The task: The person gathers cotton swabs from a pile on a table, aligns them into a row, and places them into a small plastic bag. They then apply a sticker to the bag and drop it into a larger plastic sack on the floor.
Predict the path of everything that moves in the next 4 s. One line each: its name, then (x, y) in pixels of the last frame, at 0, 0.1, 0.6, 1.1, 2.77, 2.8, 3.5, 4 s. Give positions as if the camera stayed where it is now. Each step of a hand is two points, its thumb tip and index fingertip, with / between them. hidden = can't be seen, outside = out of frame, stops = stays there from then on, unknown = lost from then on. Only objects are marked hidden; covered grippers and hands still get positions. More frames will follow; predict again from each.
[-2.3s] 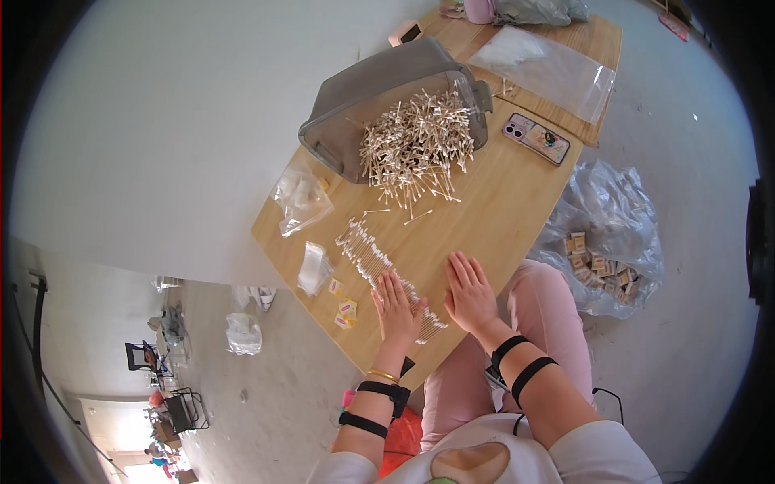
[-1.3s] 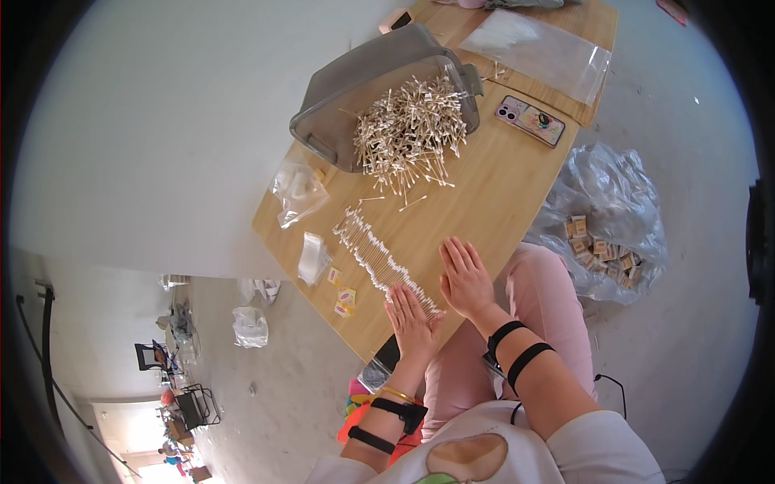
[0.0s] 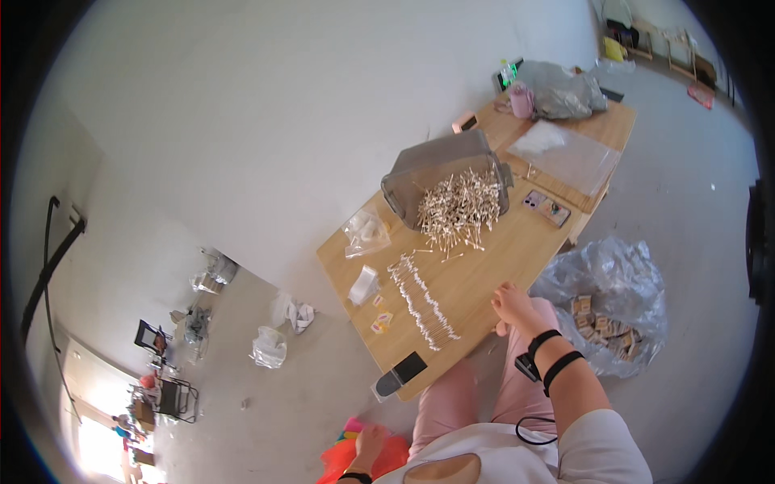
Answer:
left hand: (381, 429)/(380, 430) (384, 444)/(384, 449) (393, 445)/(391, 450) (398, 455)/(396, 460) (366, 459)/(363, 468) (363, 459)/(361, 468) (214, 439)/(224, 428) (247, 423)/(254, 416)
right hand: (492, 305)/(495, 299) (512, 304)/(516, 304) (527, 310)/(526, 306) (539, 304)/(538, 301) (664, 287)/(664, 293) (668, 286)/(665, 290) (694, 252)/(677, 236) (678, 265)/(662, 270)

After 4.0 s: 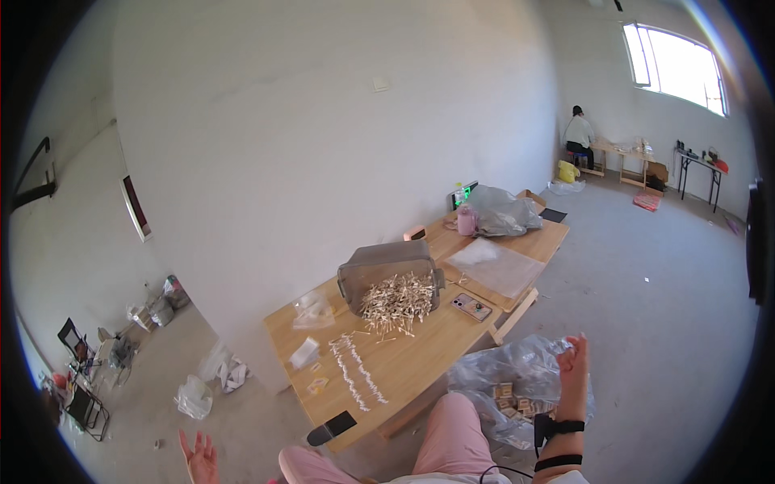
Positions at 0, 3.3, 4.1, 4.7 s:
left hand: (176, 441)/(185, 435) (193, 470)/(177, 467) (188, 470)/(150, 473) (194, 470)/(193, 473)
right hand: (584, 336)/(568, 342) (574, 277)/(575, 250) (568, 256)/(579, 237) (552, 264)/(548, 258)

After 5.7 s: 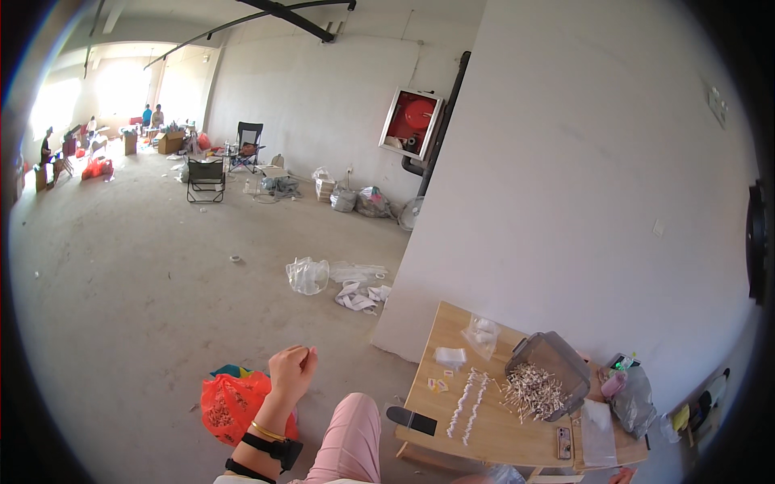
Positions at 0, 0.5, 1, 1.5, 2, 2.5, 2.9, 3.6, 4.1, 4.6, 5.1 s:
right hand: (625, 473)/(621, 468) (614, 473)/(617, 471) (603, 473)/(615, 474) (593, 479)/(614, 478) (603, 474)/(636, 468) (603, 479)/(628, 468) outside/(570, 481) outside outside outside (551, 476)/(555, 463)

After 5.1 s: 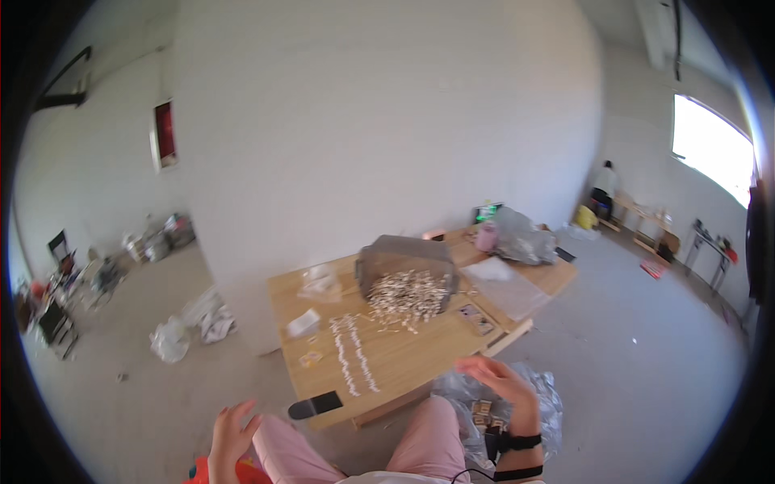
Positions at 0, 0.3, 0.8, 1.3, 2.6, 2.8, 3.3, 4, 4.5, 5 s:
left hand: (259, 419)/(252, 405) (250, 423)/(248, 409) (237, 409)/(258, 400) (240, 401)/(238, 387) (279, 403)/(264, 391) (295, 417)/(279, 400) (354, 446)/(338, 416) (361, 451)/(341, 415) (310, 423)/(296, 409) (309, 442)/(297, 430)
right hand: (475, 379)/(468, 363) (489, 368)/(477, 362) (521, 363)/(509, 355) (547, 348)/(532, 339) (432, 371)/(423, 368) (412, 383)/(412, 371) (407, 398)/(408, 380) (413, 399)/(413, 377) (408, 386)/(409, 378) (405, 388)/(407, 383)

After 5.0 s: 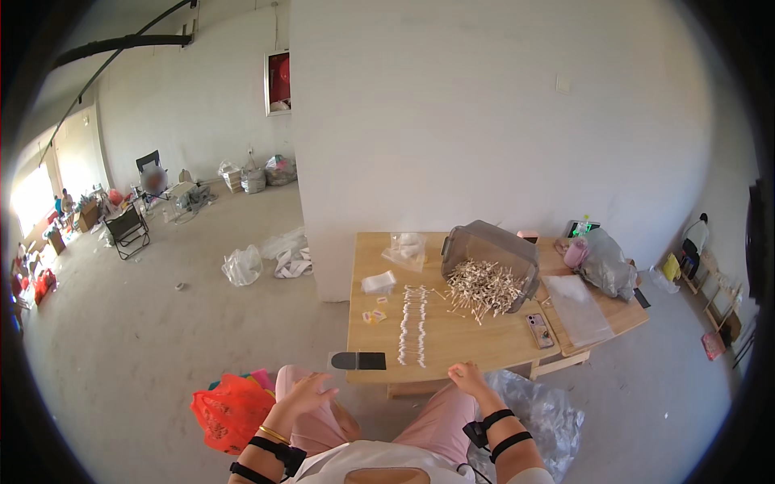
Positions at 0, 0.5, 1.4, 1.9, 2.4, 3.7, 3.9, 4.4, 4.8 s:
left hand: (336, 392)/(330, 377) (369, 403)/(367, 389) (406, 395)/(409, 378) (414, 389)/(410, 366) (415, 386)/(409, 362) (413, 386)/(398, 362) (413, 384)/(400, 360) (409, 374)/(404, 355) (416, 380)/(410, 358)
right hand: (447, 373)/(450, 369) (426, 367)/(426, 364) (422, 364)/(415, 356) (418, 364)/(413, 359) (422, 360)/(417, 356) (407, 385)/(418, 359) stops

